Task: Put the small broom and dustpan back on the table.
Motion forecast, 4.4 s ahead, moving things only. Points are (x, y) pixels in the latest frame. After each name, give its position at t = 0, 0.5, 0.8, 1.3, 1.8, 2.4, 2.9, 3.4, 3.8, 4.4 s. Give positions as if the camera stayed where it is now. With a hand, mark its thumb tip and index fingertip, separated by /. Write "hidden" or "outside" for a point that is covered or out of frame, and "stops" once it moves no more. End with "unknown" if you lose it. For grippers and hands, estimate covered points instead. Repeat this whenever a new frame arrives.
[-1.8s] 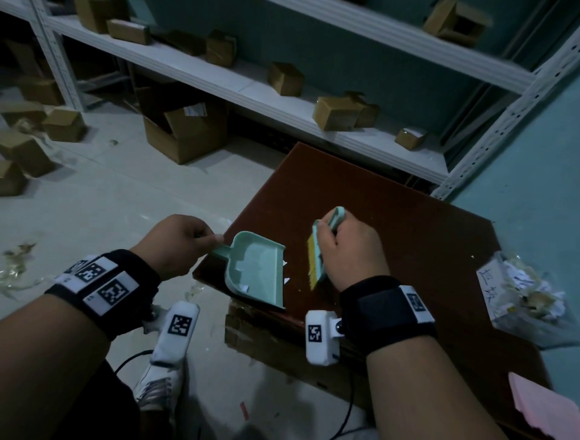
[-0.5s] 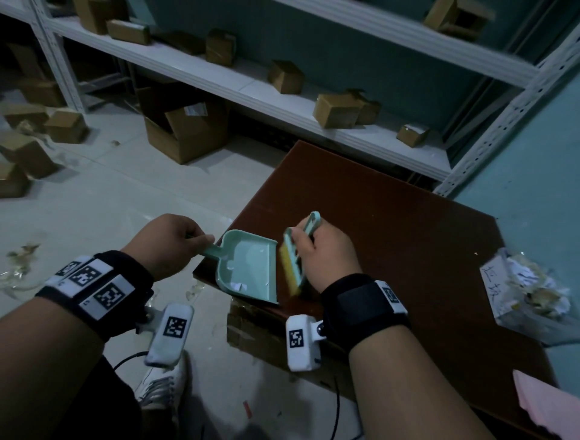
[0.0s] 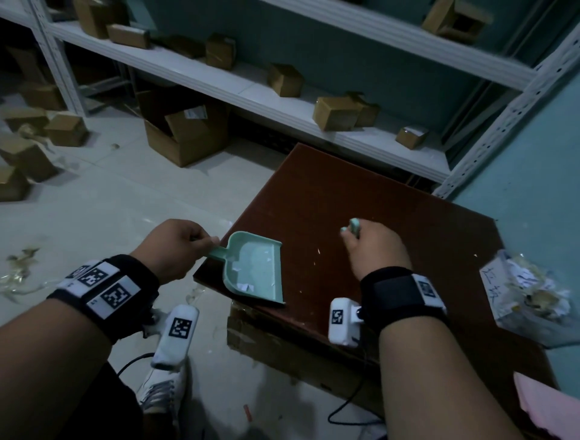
mint green dustpan: (255, 266) (272, 274) (294, 284) (299, 287) (315, 263) (502, 248) (555, 242) (550, 216) (374, 188) (271, 232)
small green broom with yellow bristles: (354, 227) (385, 252) (445, 268) (376, 275) (412, 250) outside outside outside (508, 220) (358, 217)
left hand: (218, 235)/(208, 253) (239, 242)/(229, 259) (264, 250)/(251, 267) (269, 255)/(257, 272) (279, 234)/(271, 253) (517, 203)/(490, 217) outside (579, 184)/(545, 193) (357, 164)/(348, 186) (241, 247)/(249, 255)
right hand: (345, 227)/(350, 236) (395, 209)/(395, 227) (439, 270)/(445, 285) (391, 243)/(385, 254) (454, 245)/(441, 244) outside outside outside outside/(579, 237) (400, 226)/(393, 209)

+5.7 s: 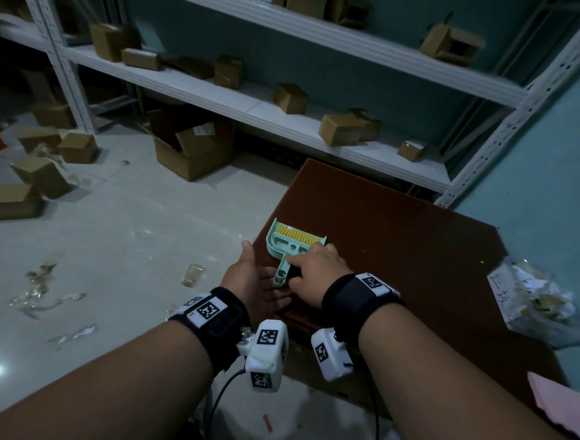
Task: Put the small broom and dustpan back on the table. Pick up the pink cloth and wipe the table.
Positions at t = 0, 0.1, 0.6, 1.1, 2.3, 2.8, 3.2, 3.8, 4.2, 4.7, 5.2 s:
pink cloth: (557, 400) (557, 400) (557, 400) (579, 406) (348, 251) (459, 248) (383, 219) (441, 265) (384, 289) (480, 333) (429, 338)
left hand: (250, 240)/(285, 274) (249, 237)/(283, 273) (278, 221)/(292, 248) (377, 301)/(373, 283) (349, 312)/(342, 291) (355, 308)/(355, 279) (356, 309)/(354, 281) (352, 314)/(353, 283) (357, 311)/(349, 294) (354, 320)/(348, 285) (354, 318)/(350, 282)
right hand: (290, 277)/(286, 256) (294, 277)/(286, 252) (431, 313)/(422, 281) (540, 383)/(552, 388) (346, 265)/(335, 254) (425, 246)/(447, 245) (359, 227)/(369, 229) (441, 274)/(422, 257) (375, 304)/(363, 291) (461, 340)/(458, 318) (421, 348)/(418, 320)

